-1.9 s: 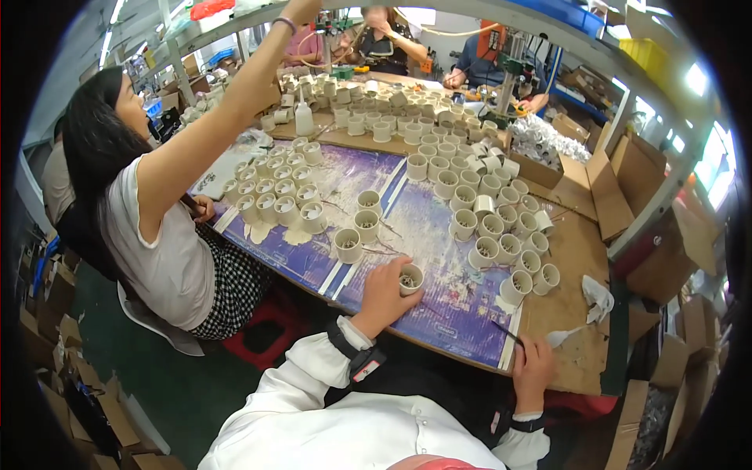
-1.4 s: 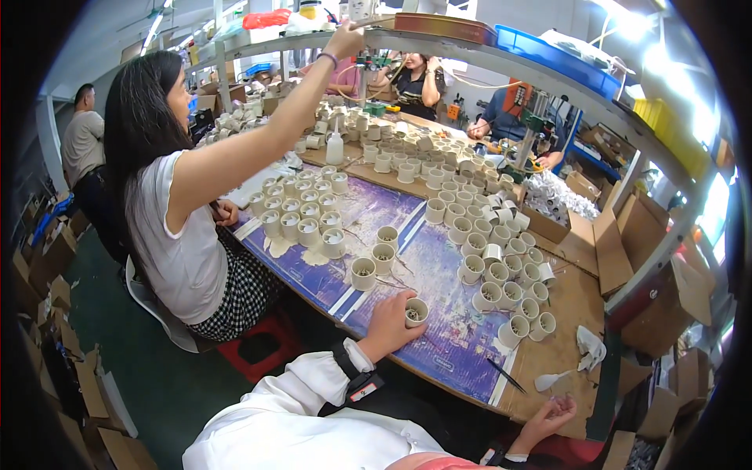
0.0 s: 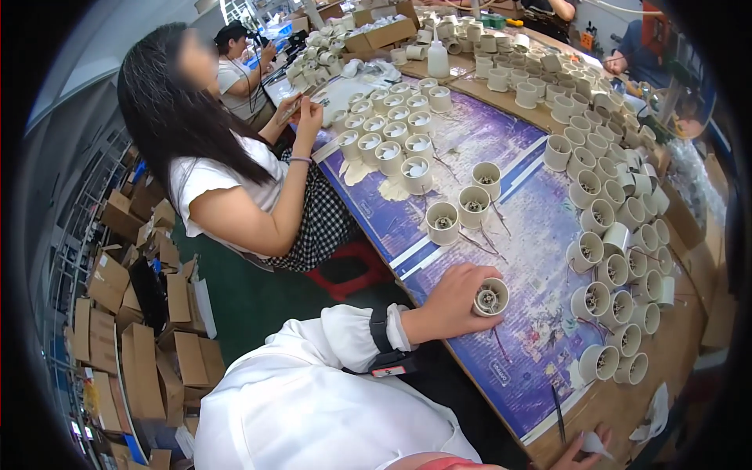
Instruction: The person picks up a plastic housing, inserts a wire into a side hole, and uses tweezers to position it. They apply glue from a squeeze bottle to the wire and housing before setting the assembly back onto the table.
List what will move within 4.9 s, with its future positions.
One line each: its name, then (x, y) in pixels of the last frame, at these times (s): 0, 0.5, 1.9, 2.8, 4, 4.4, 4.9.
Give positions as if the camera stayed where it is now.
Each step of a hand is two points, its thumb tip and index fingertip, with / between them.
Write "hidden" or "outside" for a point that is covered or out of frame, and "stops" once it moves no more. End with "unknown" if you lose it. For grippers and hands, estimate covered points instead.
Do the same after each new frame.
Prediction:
cream cylindrical plastic housing with wires: (490, 297) (487, 301) (506, 291) (505, 290) (502, 289) (500, 296) (487, 278)
left hand: (497, 318)/(498, 279) (495, 320)/(497, 284) (508, 310)/(507, 270) (508, 312)/(506, 272) (507, 309)/(505, 269) (504, 316)/(505, 275) (499, 298)/(498, 255)
right hand: (582, 432)/(604, 427) (578, 435)/(601, 428) (458, 342)/(467, 330) (461, 356)/(467, 334) (459, 359)/(457, 335) (503, 429)/(504, 427) (583, 439)/(604, 448)

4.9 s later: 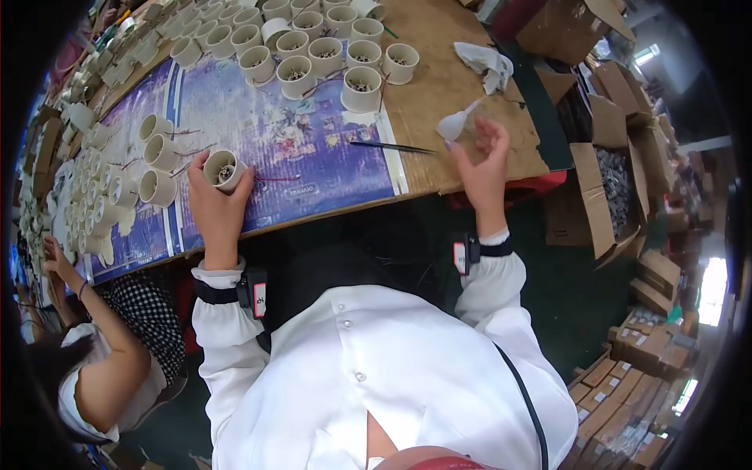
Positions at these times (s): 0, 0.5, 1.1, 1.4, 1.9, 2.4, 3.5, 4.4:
cream cylindrical plastic housing with wires: (223, 172) (243, 175) (244, 177) (240, 176) (242, 175) (246, 177) (255, 178) (253, 180)
small white glue squeeze bottle: (452, 126) (401, 131) (355, 165) (353, 169) (343, 169) stops
left hand: (247, 168)/(210, 152) (268, 177)/(228, 159) (270, 187)/(225, 159) (264, 188)/(226, 160) (265, 186)/(227, 161) (269, 188)/(230, 161) (275, 188)/(237, 161) (272, 187)/(236, 163)
right hand: (455, 139)/(482, 122) (401, 138)/(404, 116) (361, 176)/(363, 149) (363, 176)/(366, 154) (353, 174)/(355, 154) (353, 177)/(354, 156) (357, 173)/(354, 152) (357, 172)/(353, 152)

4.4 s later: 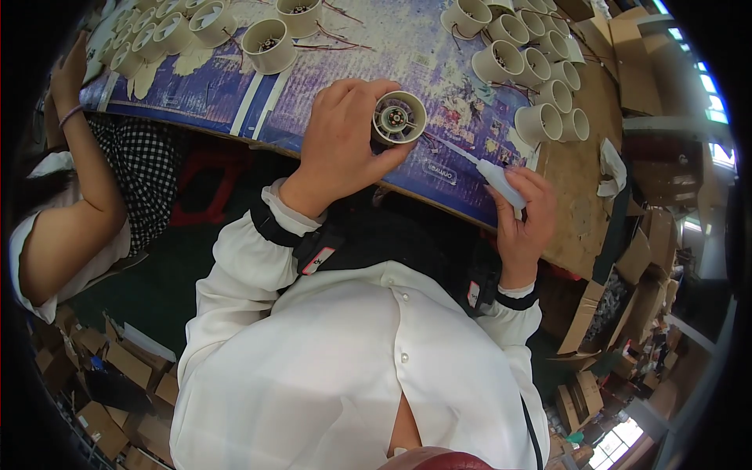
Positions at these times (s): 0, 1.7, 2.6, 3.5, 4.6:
cream cylindrical plastic housing with wires: (398, 119) (399, 120) (398, 124) (398, 120) (338, 95)
small white glue squeeze bottle: (502, 183) hidden (502, 189) (517, 191) (577, 207)
left hand: (407, 138)/(399, 90) (401, 143)/(401, 91) (399, 143)/(402, 94) (401, 141)/(401, 92) (359, 118)/(344, 63)

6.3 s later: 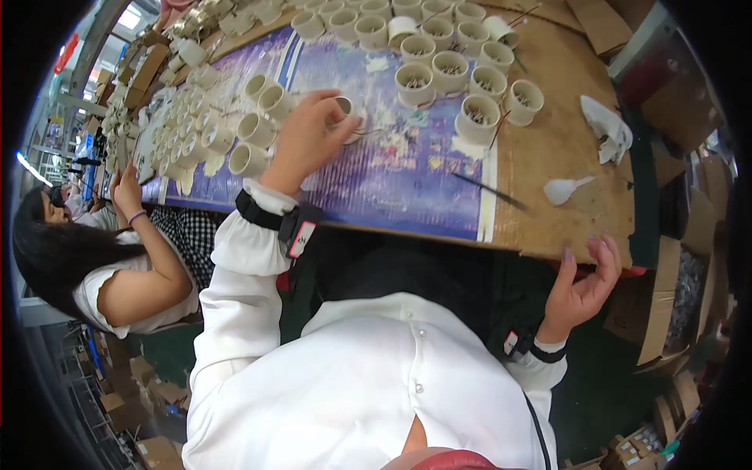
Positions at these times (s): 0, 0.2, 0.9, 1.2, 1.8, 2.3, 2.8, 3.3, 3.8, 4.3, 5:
cream cylindrical plastic housing with wires: (344, 116) (352, 164) (354, 164) (355, 166) (356, 169) (374, 170) (378, 172) (379, 170) (379, 170) hidden hidden
black tweezers: (489, 190) (489, 190) (489, 190) (489, 190) (489, 190) (489, 190) (458, 165) (416, 148) (379, 149) stops
left hand: (354, 119)/(341, 105) (371, 181)/(350, 145) (370, 189)/(354, 147) (371, 190)/(355, 148) (375, 186)/(355, 143) (383, 179)/(373, 147) stops
right hand: (560, 244)/(594, 230) (443, 214)/(445, 186) (388, 185)/(386, 172) (387, 183)/(383, 172) (402, 197)/(386, 185) (444, 206)/(427, 193) (489, 181)/(477, 165) (425, 154)/(429, 143) (391, 160)/(394, 149) stops

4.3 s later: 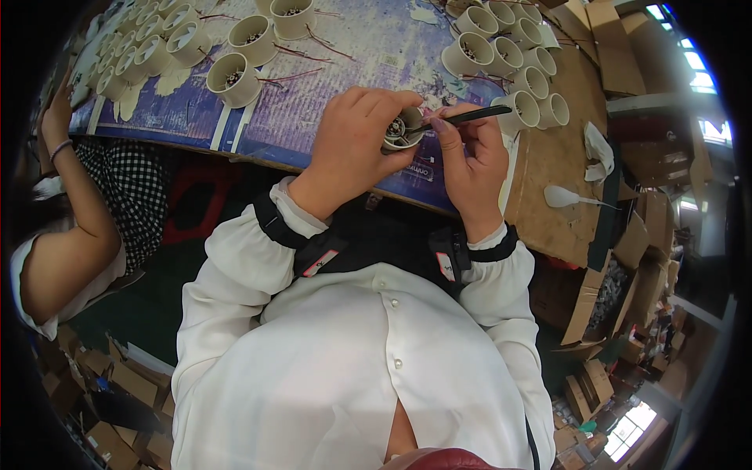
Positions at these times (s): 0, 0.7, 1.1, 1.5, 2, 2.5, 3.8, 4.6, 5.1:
black tweezers: (463, 117) (464, 117) (454, 122) (465, 118) (463, 116) (465, 123) (454, 127) (465, 133) (464, 132)

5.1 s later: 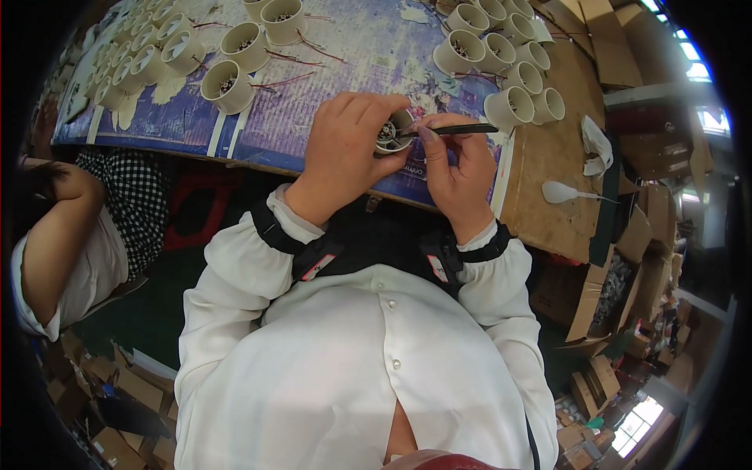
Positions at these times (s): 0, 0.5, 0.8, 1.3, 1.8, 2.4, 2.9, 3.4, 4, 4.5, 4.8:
cream cylindrical plastic housing with wires: (394, 130) (391, 130) (390, 129) (395, 135) (390, 132) (391, 137) (390, 137) (378, 119) (322, 97) (336, 97) (336, 98)
small white glue squeeze bottle: (558, 192) (558, 192) (558, 192) (558, 192) (558, 192) (558, 192) (558, 192) (558, 192) (558, 192) (497, 166) (464, 175)
black tweezers: (450, 129) (449, 128) (441, 122) (524, 158) (463, 128) (451, 127) (444, 137) (526, 162) (515, 190) stops
right hand: (422, 133)/(427, 122) (419, 131)/(423, 122) (417, 129)/(418, 121) (513, 160)/(520, 151) (437, 130)/(445, 118) (422, 130)/(433, 119) (416, 134)/(426, 129) (515, 162)/(522, 153) (548, 194)/(570, 194) (487, 176)/(500, 157) (458, 180)/(467, 162)

